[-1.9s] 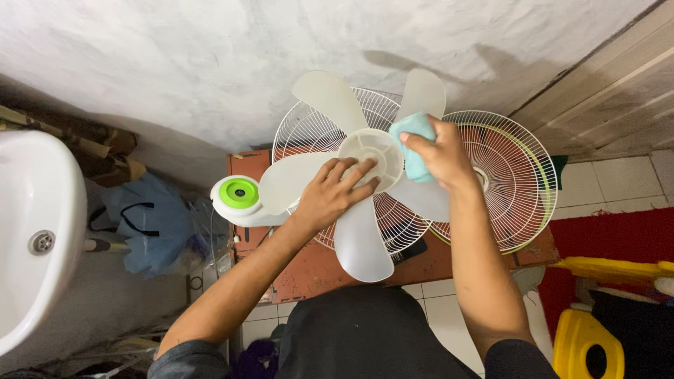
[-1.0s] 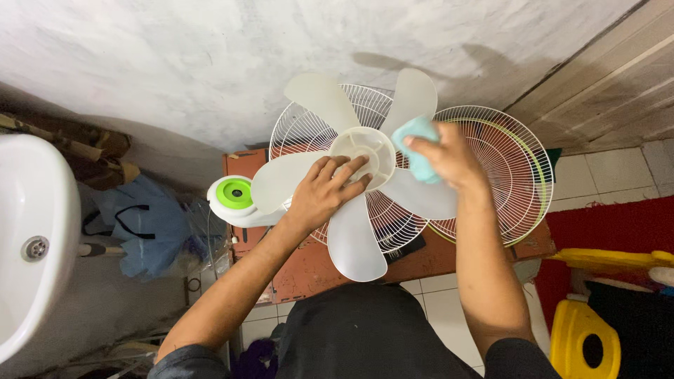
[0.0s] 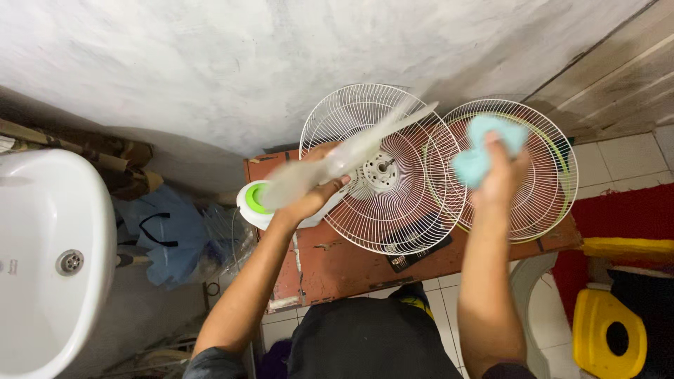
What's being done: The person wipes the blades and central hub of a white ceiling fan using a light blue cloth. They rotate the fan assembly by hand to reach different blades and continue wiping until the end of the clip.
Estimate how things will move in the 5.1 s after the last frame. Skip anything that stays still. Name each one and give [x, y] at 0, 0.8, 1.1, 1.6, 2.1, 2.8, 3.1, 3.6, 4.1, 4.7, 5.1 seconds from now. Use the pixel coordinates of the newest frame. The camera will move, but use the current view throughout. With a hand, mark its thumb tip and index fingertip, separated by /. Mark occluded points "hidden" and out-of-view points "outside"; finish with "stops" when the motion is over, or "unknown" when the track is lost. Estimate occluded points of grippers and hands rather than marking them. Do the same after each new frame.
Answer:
translucent white five-blade fan propeller: [348, 156] [361, 174] [380, 174] [421, 162] [449, 155] [464, 154] [459, 155] [455, 154] [464, 152] [482, 155] [484, 151]
light blue cloth: [487, 147] [381, 168] [412, 165] [454, 152] [510, 140] [518, 140] [508, 153] [517, 148] [537, 140] [530, 133] [531, 131]
left hand: [346, 181]/[340, 152] [365, 196]/[359, 191] [352, 169]/[358, 171] [394, 167]/[395, 162] [412, 161]/[420, 157] [434, 158]/[432, 156] [428, 164]/[432, 159] [415, 165]/[420, 157] [433, 160]/[425, 153] [466, 156]/[461, 164] [475, 152]/[461, 152]
right hand: [493, 138]/[507, 130] [378, 171]/[378, 150] [402, 168]/[409, 146] [448, 160]/[458, 131] [498, 139]/[519, 110] [506, 143]/[517, 121] [496, 151]/[496, 136] [507, 147]/[505, 135] [521, 139]/[530, 122] [518, 135]/[524, 116] [520, 135]/[521, 115]

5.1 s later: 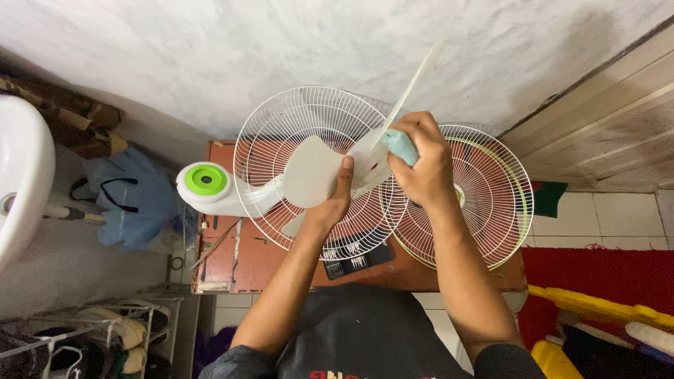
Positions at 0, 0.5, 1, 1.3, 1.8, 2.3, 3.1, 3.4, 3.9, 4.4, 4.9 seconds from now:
translucent white five-blade fan propeller: [365, 160] [359, 158] [357, 148] [352, 159] [349, 158] [339, 154] [323, 159] [306, 155] [336, 151] [374, 158] [348, 178]
light blue cloth: [399, 146] [386, 156] [349, 187] [383, 150] [393, 152] [387, 154] [372, 160] [362, 152] [381, 175] [427, 160] [397, 163]
left hand: [348, 158]/[350, 158] [338, 157]/[343, 156] [317, 152]/[337, 156] [311, 163]/[326, 159] [310, 163]/[318, 155] [293, 158]/[305, 151] [273, 164]/[294, 158] [255, 162]/[278, 153] [287, 155]/[306, 147] [312, 167]/[332, 158] [304, 170]/[343, 164]
right hand: [390, 148]/[389, 128] [378, 155]/[381, 137] [341, 188]/[343, 171] [375, 152]/[380, 132] [381, 147]/[384, 133] [376, 149]/[379, 139] [358, 158]/[359, 146] [354, 157]/[353, 142] [369, 176]/[373, 163] [416, 167]/[418, 149] [393, 169]/[386, 153]

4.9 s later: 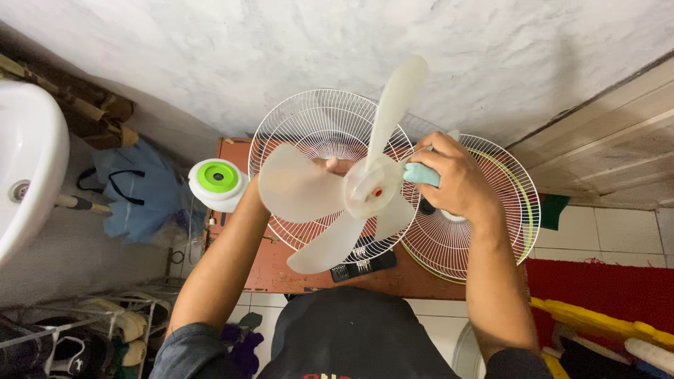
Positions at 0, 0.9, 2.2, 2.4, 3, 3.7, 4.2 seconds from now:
translucent white five-blade fan propeller: [372, 186] [355, 154] [353, 136] [356, 134] [357, 134] [365, 151] [362, 151]
light blue cloth: [421, 174] [411, 165] [371, 149] [376, 152] [366, 174] [379, 158] [377, 154]
left hand: [331, 176]/[367, 172] [350, 184]/[358, 168] [348, 181]/[356, 147] [352, 179]/[360, 145] [354, 174]/[354, 161] [361, 183]/[366, 167] [357, 187]/[363, 169]
right hand: [416, 180]/[411, 163] [402, 169]/[405, 147] [358, 172]/[368, 141] [362, 168]/[372, 140] [358, 185]/[355, 161] [370, 161]/[367, 138] [373, 160]/[370, 134]

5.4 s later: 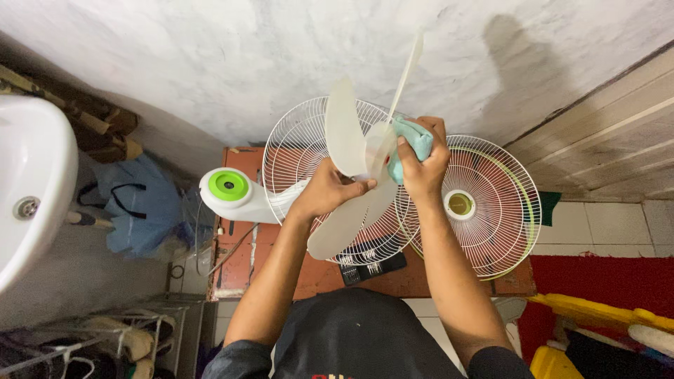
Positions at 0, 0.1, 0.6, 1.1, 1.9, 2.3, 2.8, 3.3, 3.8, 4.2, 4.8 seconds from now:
translucent white five-blade fan propeller: [379, 151] [377, 152] [368, 155] [334, 127] [331, 149] [328, 143] [326, 143] [324, 147] [313, 144] [315, 148] [309, 147]
light blue cloth: [411, 142] [409, 145] [391, 157] [435, 165] [373, 161] [378, 169] [369, 151] [377, 170] [358, 156] [367, 172] [351, 168]
left hand: [371, 185]/[373, 172] [369, 188]/[371, 173] [362, 191]/[365, 176] [342, 172]/[340, 140] [318, 185]/[346, 169] [317, 176]/[342, 160] [316, 180]/[345, 162] [315, 179]/[339, 165] [305, 180]/[332, 160] [305, 180]/[328, 165] [299, 182]/[324, 166]
right hand: [400, 142]/[402, 122] [398, 144]/[400, 126] [380, 158]/[383, 138] [428, 164]/[434, 144] [364, 160]/[368, 148] [368, 167]/[369, 160] [358, 149]/[363, 138] [368, 169]/[370, 161] [349, 155]/[351, 150] [357, 169]/[360, 159] [343, 168]/[346, 160]

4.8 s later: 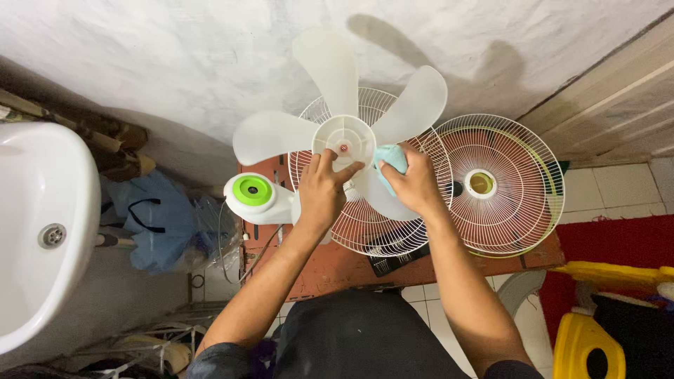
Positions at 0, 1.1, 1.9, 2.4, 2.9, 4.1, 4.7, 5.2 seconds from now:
translucent white five-blade fan propeller: [343, 145] [298, 139] [228, 156] [272, 151] [369, 164] [438, 177] [425, 162] [395, 166]
light blue cloth: [390, 162] [381, 172] [301, 191] [321, 197] [408, 194] [512, 170] [463, 153] [430, 152]
left hand: [337, 181]/[361, 163] [309, 162]/[298, 138] [244, 193]/[229, 172] [266, 196]/[255, 170] [337, 225]/[335, 180] [442, 205]/[419, 186] [427, 189]/[411, 163] [395, 187]/[389, 174]
right hand: [382, 163]/[382, 154] [381, 168]/[374, 154] [299, 186]/[280, 167] [311, 197]/[306, 191] [402, 195]/[396, 185] [516, 163]/[518, 145] [449, 156]/[456, 135] [421, 152]/[422, 134]

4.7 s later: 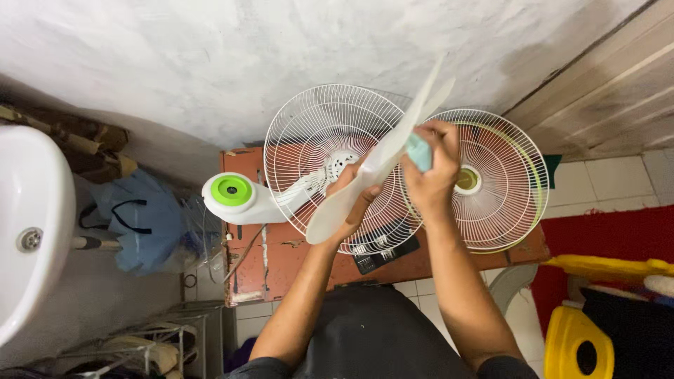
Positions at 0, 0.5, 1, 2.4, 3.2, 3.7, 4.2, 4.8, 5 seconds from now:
translucent white five-blade fan propeller: [381, 160] [353, 164] [360, 165] [381, 172] [367, 167] [380, 166] [373, 168] [385, 172] [382, 168]
light blue cloth: [418, 151] [385, 150] [389, 148] [406, 169] [410, 161] [408, 141] [403, 167] [420, 153] [416, 168]
left hand: [380, 188]/[370, 162] [350, 186]/[349, 173] [359, 182]/[355, 168] [381, 187]/[377, 178] [355, 190]/[353, 173] [378, 192]/[366, 165] [379, 187]/[368, 174] [384, 196]/[372, 182] [387, 190]/[373, 178]
right hand: [404, 154]/[409, 132] [376, 150]/[376, 131] [378, 151]/[380, 135] [401, 173]/[400, 153] [404, 159]/[406, 144] [397, 148]/[399, 132] [397, 168]/[395, 155] [412, 154]/[409, 140] [410, 170]/[405, 155]

